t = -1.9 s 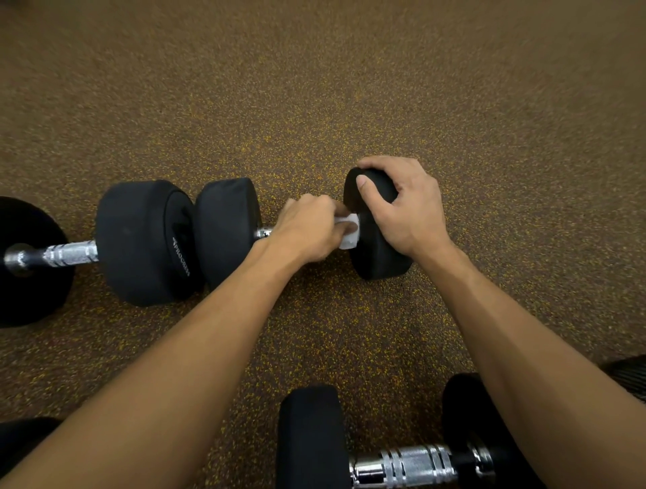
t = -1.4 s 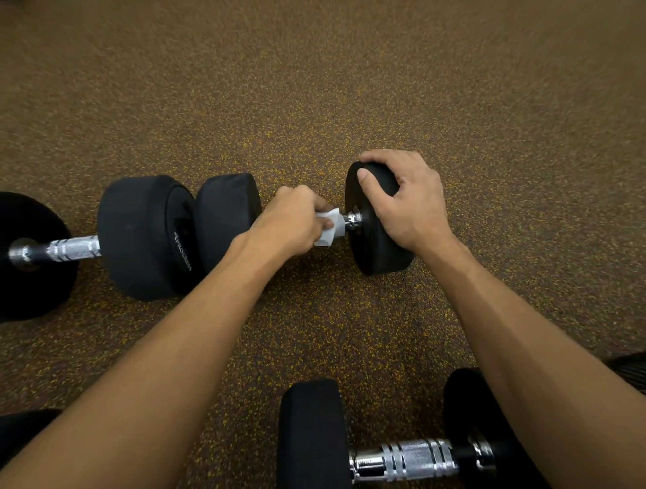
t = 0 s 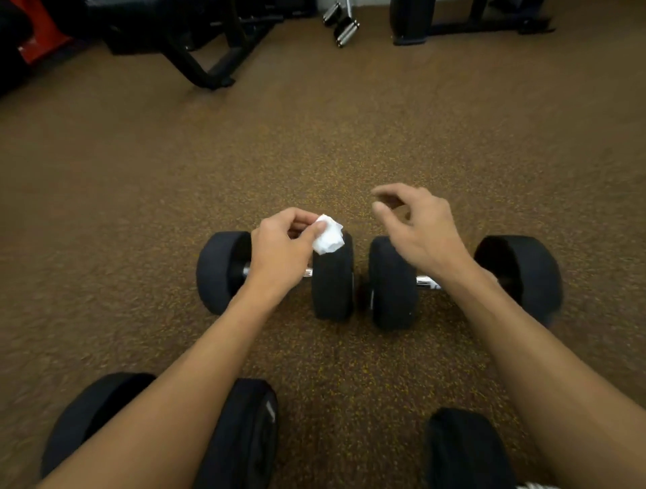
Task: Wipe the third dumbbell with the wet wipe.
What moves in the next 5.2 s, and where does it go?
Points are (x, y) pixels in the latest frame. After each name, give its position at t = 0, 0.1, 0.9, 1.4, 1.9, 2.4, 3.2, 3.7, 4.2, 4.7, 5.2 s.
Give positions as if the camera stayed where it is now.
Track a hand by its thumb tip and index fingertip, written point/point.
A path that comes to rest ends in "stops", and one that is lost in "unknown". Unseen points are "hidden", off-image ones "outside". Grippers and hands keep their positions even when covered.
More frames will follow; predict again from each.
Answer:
white wet wipe: (328, 235) (301, 229) (253, 258) (258, 272) (253, 273) (250, 274) (263, 272) (249, 269) (248, 270) (258, 269) (250, 268)
left hand: (321, 221)/(321, 221) (292, 214)/(295, 216) (221, 239)/(230, 228) (220, 245)/(229, 233) stops
right hand: (378, 203)/(373, 191) (329, 206)/(327, 193) (264, 247)/(260, 243) (269, 262)/(261, 261) (245, 270)/(248, 267) (249, 275)/(249, 269) (264, 273)/(264, 262) (251, 270)/(253, 262) (251, 264)/(252, 265) (259, 262)/(262, 267) (253, 264)/(256, 269)

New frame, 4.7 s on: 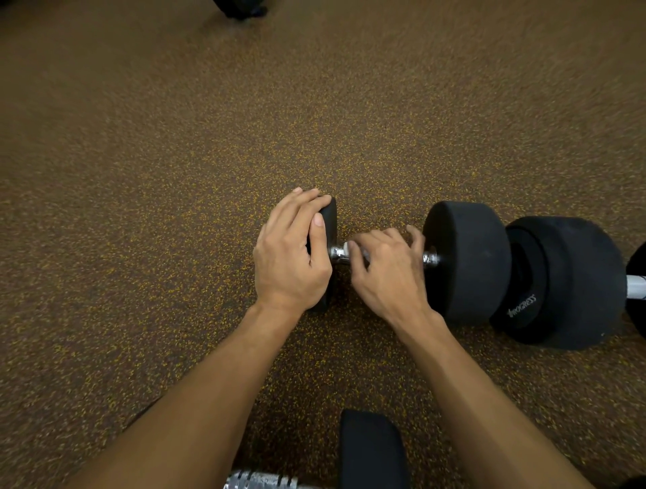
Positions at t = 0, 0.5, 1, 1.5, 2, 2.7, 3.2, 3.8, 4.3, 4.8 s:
right hand: (354, 242)/(350, 248) (346, 244)/(343, 250) (354, 263)/(349, 244) (355, 259)/(356, 246) (348, 257)/(345, 249) (366, 253)/(361, 240) (346, 253)/(343, 237) (348, 258)/(343, 245) (357, 240)/(355, 249) (342, 257)/(340, 244)

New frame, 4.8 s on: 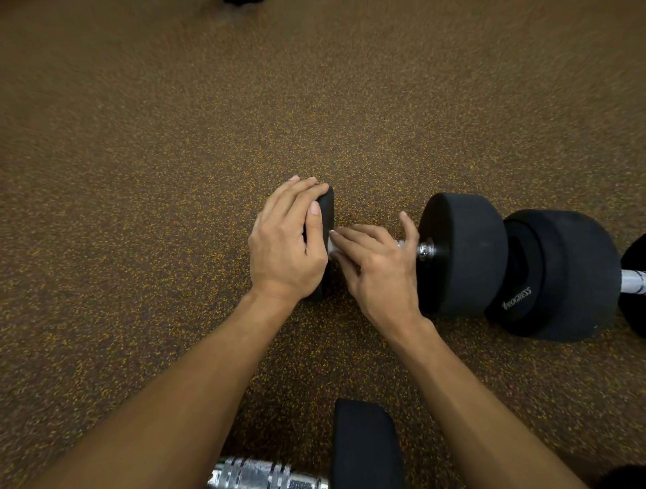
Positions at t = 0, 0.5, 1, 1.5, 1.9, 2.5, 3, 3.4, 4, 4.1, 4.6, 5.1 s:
white wet wipe: (333, 245) (336, 239) (346, 238) (347, 239) (361, 242) (353, 240) (368, 242) (358, 247) (370, 248) (359, 247) (359, 245) (367, 240)
right hand: (338, 247)/(337, 234) (345, 233)/(341, 232) (357, 233)/(350, 231) (357, 235)/(351, 231) (374, 245)/(368, 232) (368, 239)/(359, 231) (380, 243)/(375, 232) (366, 254)/(366, 235) (380, 258)/(378, 237) (369, 254)/(366, 234) (374, 255)/(363, 229) (374, 240)/(369, 232)

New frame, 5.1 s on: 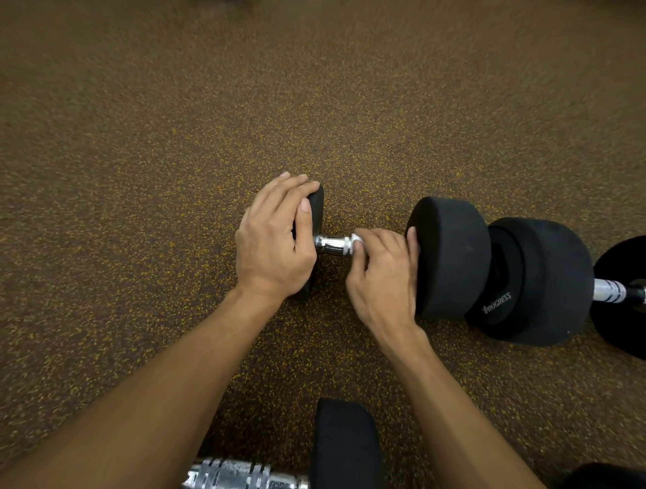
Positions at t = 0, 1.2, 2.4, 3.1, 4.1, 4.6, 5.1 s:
white wet wipe: (355, 241) (366, 246) (389, 251) (390, 253) (385, 255) (374, 253) (381, 252)
left hand: (298, 199)/(309, 182) (302, 199)/(312, 183) (382, 244)/(392, 230) (384, 249)/(393, 242) (378, 260)/(380, 237) (362, 258)/(368, 232) (379, 248)/(386, 231)
right hand: (362, 241)/(357, 233) (413, 238)/(395, 226) (447, 199)/(432, 196) stops

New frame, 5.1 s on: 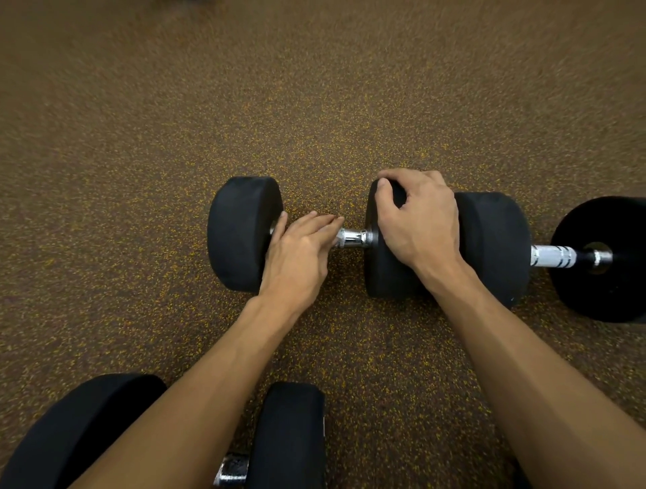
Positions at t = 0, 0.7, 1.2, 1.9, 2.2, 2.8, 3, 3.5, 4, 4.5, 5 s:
white wet wipe: (336, 238) (341, 236) (338, 236) (365, 237) (366, 234) (358, 233) (347, 230) (361, 232) (353, 237) (366, 237) (355, 239)
left hand: (332, 234)/(340, 218) (333, 235)/(336, 220) (334, 236)/(332, 218) (360, 240)/(361, 231) (362, 229)/(365, 225) (359, 225)/(363, 225) (351, 222)/(354, 221) (363, 222)/(363, 220) (357, 240)/(354, 229) (363, 244)/(365, 234) (360, 245)/(359, 227)

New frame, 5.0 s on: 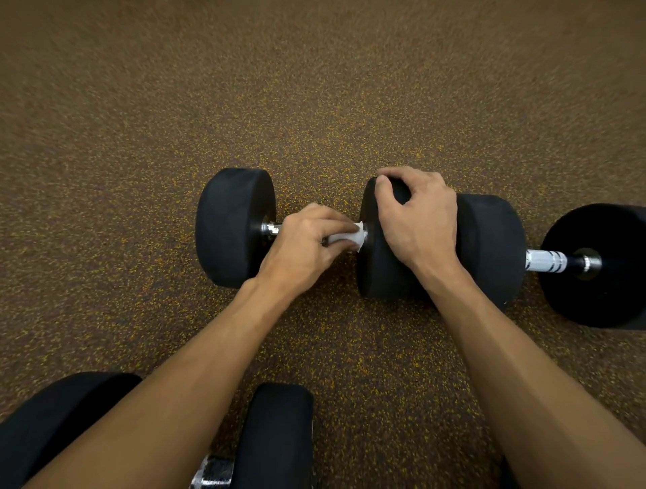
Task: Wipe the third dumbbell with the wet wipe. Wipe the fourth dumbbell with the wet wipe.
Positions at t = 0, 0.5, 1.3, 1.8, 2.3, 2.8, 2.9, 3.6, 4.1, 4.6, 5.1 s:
white wet wipe: (349, 237) (342, 241) (360, 235) (353, 234) (318, 225) (172, 296) (131, 316) (85, 430) (97, 466) (101, 475) (104, 472)
left hand: (354, 243)/(354, 225) (345, 246)/(338, 230) (354, 236)/(357, 223) (345, 236)/(348, 223) (318, 223)/(323, 209) (173, 300)/(169, 267) (132, 324)/(119, 279) outside/(12, 402) (0, 432)/(40, 406) (5, 435)/(37, 410) outside/(37, 409)
right hand: (385, 174)/(378, 168) (385, 173)/(379, 168) (386, 174)/(379, 169) (384, 175)/(377, 170) (384, 178)/(381, 170) (211, 248)/(200, 275) (164, 276)/(165, 301) (114, 415)/(100, 421) (128, 482)/(109, 483) (94, 481)/(101, 447) (102, 486)/(100, 452)

